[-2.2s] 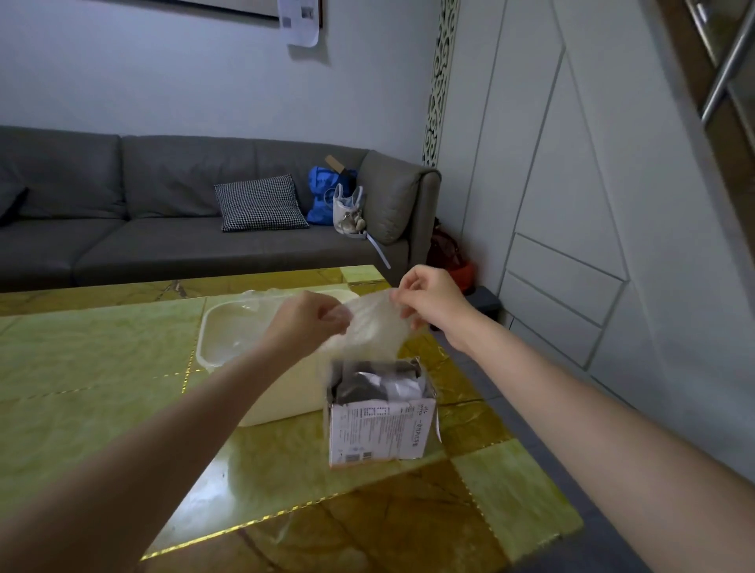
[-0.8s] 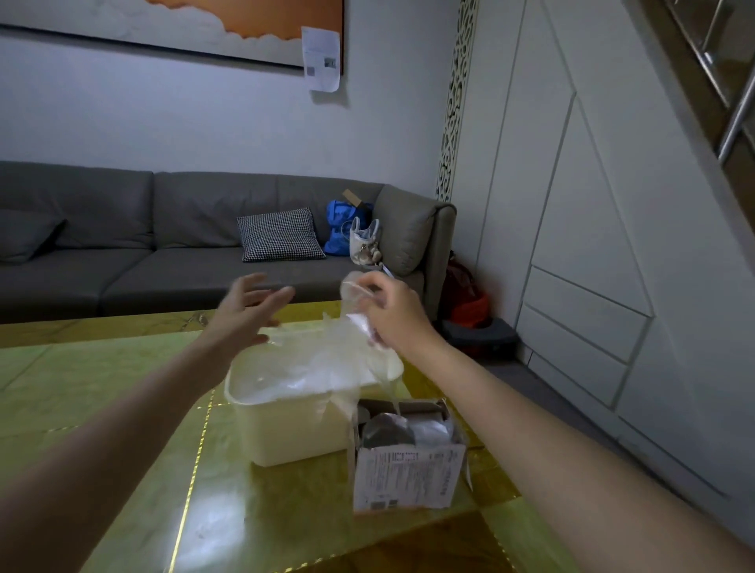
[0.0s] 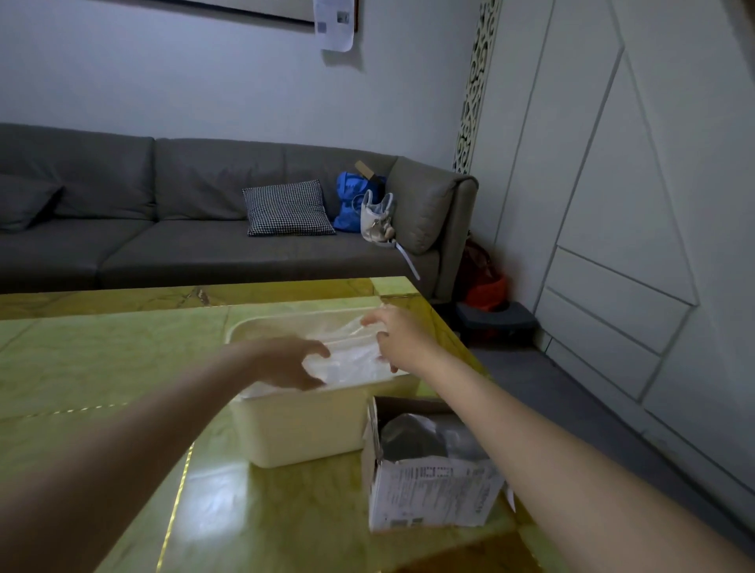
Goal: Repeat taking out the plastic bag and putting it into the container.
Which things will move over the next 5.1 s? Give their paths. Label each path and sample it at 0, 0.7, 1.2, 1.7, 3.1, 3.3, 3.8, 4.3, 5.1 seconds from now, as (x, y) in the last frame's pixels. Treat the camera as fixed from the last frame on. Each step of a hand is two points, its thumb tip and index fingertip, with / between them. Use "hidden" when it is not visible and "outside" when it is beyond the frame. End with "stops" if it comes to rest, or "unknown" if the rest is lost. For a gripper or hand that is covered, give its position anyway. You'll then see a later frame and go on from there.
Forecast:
clear plastic glove: (342, 358) (321, 381) (321, 381) (321, 381) hidden hidden hidden hidden hidden
clear plastic glove: hidden hidden hidden (438, 391) (358, 309) (330, 296) (340, 354) (330, 368) (288, 362)
left hand: (328, 378)/(333, 353) (300, 374)/(306, 349) (408, 394)/(410, 378) (420, 360)/(408, 348) (281, 300)/(301, 302) (219, 277)/(227, 276) (309, 379)/(338, 343) (299, 388)/(309, 346) (412, 378)/(399, 387)
right hand: (385, 332)/(361, 316) (360, 351)/(368, 336) (419, 410)/(416, 408) (437, 345)/(452, 346) (414, 268)/(420, 265) (375, 279)/(378, 281) (367, 313)/(364, 276) (364, 372)/(370, 340) (426, 363)/(430, 362)

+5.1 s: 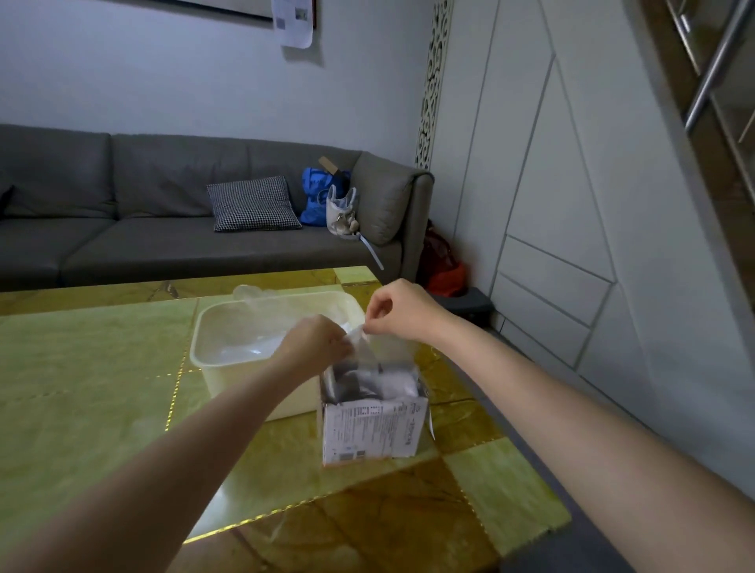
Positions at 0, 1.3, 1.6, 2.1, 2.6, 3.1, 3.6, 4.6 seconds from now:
clear plastic glove: (372, 352) (281, 279) (276, 297) (283, 321) (248, 326) (248, 326) (248, 326) hidden
clear plastic glove: hidden hidden hidden hidden hidden hidden (365, 358) (343, 308)
left hand: (353, 342)/(344, 351) (195, 246)/(204, 234) (298, 319)/(301, 290) (287, 345)/(303, 330) (274, 303)/(286, 302) (344, 367)/(349, 372) (360, 347)/(355, 339) (317, 286)/(321, 296)
right hand: (360, 327)/(364, 326) (357, 262)/(344, 246) (338, 296)/(328, 273) (316, 353)/(308, 330) (317, 317)/(328, 305) (365, 366)/(363, 367) (371, 368)/(377, 356) (375, 259)/(380, 256)

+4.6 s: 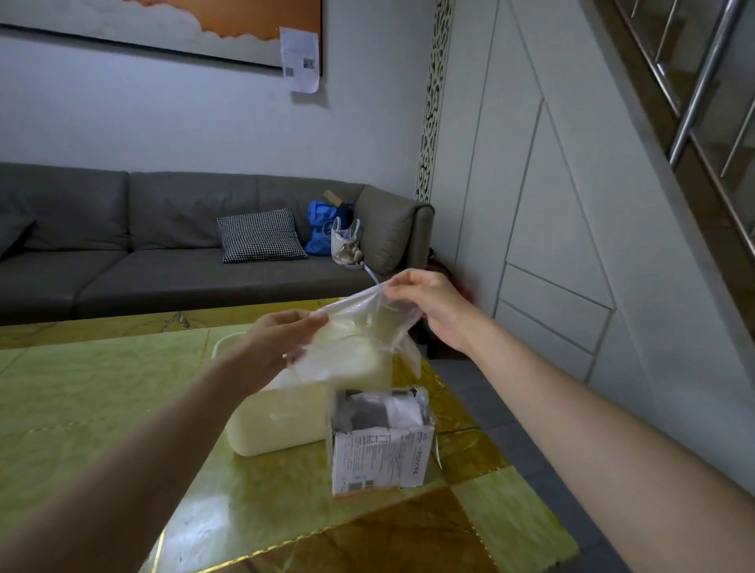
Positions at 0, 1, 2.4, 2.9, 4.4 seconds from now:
clear plastic glove: (352, 340) (281, 334) (275, 355) stops
clear plastic glove: hidden hidden hidden (373, 406) (364, 337)
left hand: (328, 320)/(331, 328) (312, 340)/(303, 309) (301, 371)/(309, 345) (356, 391)/(355, 395) (345, 336)/(347, 338)
right hand: (381, 294)/(385, 291) (342, 313)/(338, 300) (362, 381)/(384, 384) (372, 394)/(384, 382) (367, 295)/(349, 285)

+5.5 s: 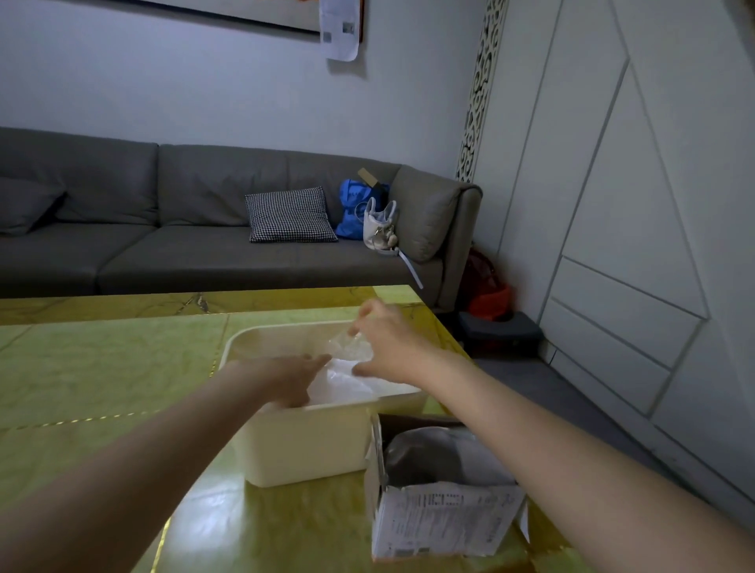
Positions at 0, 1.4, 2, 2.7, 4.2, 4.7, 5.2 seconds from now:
clear plastic glove: (340, 372) (307, 438) (307, 438) hidden hidden hidden hidden
clear plastic glove: hidden (521, 534) (588, 539) (608, 455) (489, 301) (400, 346) (310, 347)
left hand: (304, 395)/(334, 348) (426, 426)/(422, 424) (425, 402)/(426, 396) (419, 362)/(403, 368) (449, 325)/(422, 338) (344, 289)/(346, 312) (240, 288)/(231, 298)
right hand: (351, 368)/(347, 330) (440, 440)/(457, 435) (439, 388)/(455, 376) (502, 293)/(513, 265) (479, 286)/(478, 261) (424, 289)/(418, 291) (373, 314)/(366, 315)

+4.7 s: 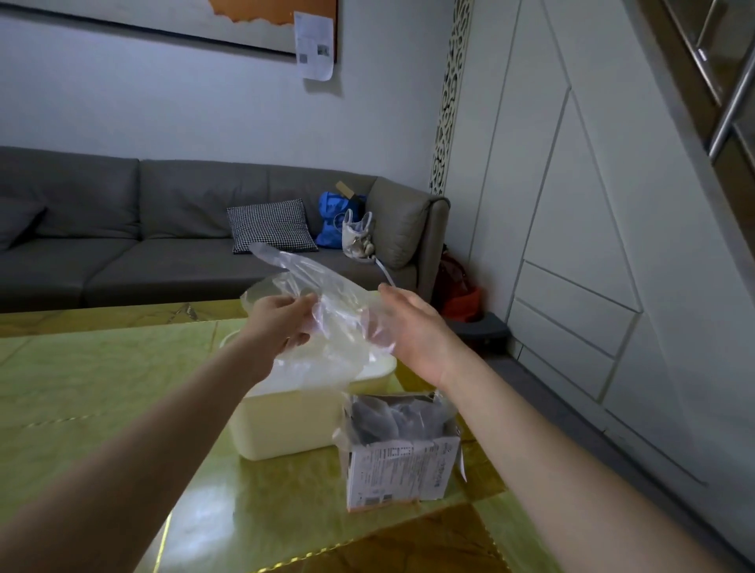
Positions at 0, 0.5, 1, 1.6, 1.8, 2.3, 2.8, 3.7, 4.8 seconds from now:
clear plastic glove: (330, 317) (288, 332) (304, 353) (291, 375) (291, 375) (291, 375) (291, 375) (291, 375) hidden
clear plastic glove: hidden hidden hidden hidden (391, 419) (379, 359) (372, 355) (359, 336) (324, 360)
left hand: (316, 293)/(318, 311) (231, 295)/(224, 304) (300, 383)/(300, 352) (286, 340)/(286, 329) (348, 365)/(350, 354) (365, 315)/(360, 324) (338, 323)/(344, 319) (361, 284)/(360, 292) (297, 386)/(306, 353)
right hand: (376, 291)/(374, 293) (343, 314)/(337, 315) (318, 360)/(315, 330) (344, 336)/(356, 348) (365, 423)/(372, 416) (368, 355)/(382, 337) (396, 316)/(400, 324) (360, 256)/(358, 262) (337, 314)/(331, 298)

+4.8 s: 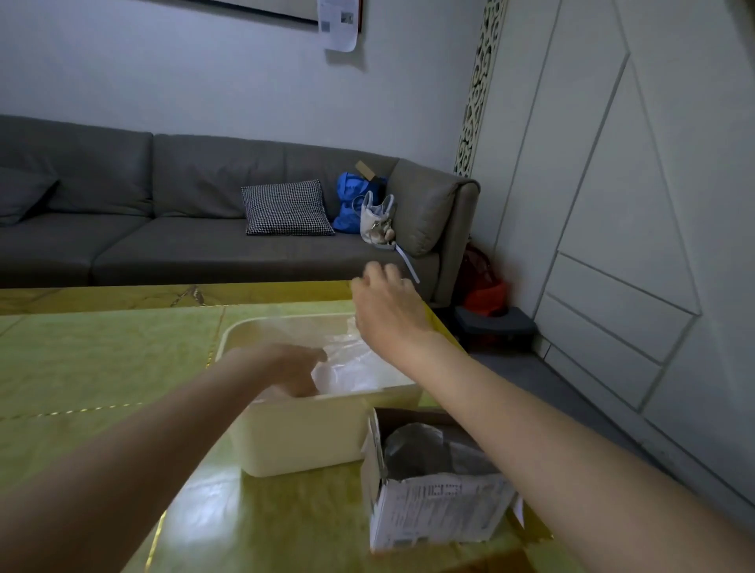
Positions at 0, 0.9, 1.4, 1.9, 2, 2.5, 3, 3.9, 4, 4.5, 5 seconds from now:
clear plastic glove: (348, 364) (288, 370) (288, 370) (288, 370) (288, 370) (288, 370) hidden hidden hidden hidden hidden
clear plastic glove: hidden hidden (447, 425) (451, 434) (446, 434) (450, 420) (441, 337) (307, 329) (302, 327) (345, 329) (313, 339)
left hand: (313, 391)/(325, 350) (353, 352)/(358, 346) (412, 402)/(410, 390) (423, 411)/(410, 399) (428, 415)/(415, 397) (422, 389)/(419, 342) (410, 338)/(396, 342) (300, 263)/(330, 258) (295, 263)/(325, 248) (305, 284)/(310, 278) (256, 289)/(249, 259)
right hand: (363, 307)/(356, 287) (419, 393)/(440, 407) (433, 404)/(445, 400) (434, 405)/(427, 393) (432, 408)/(429, 397) (405, 383)/(410, 371) (508, 241)/(501, 239) (419, 287)/(409, 288) (399, 265)/(393, 283) (363, 285)/(360, 288) (361, 339)/(364, 315)

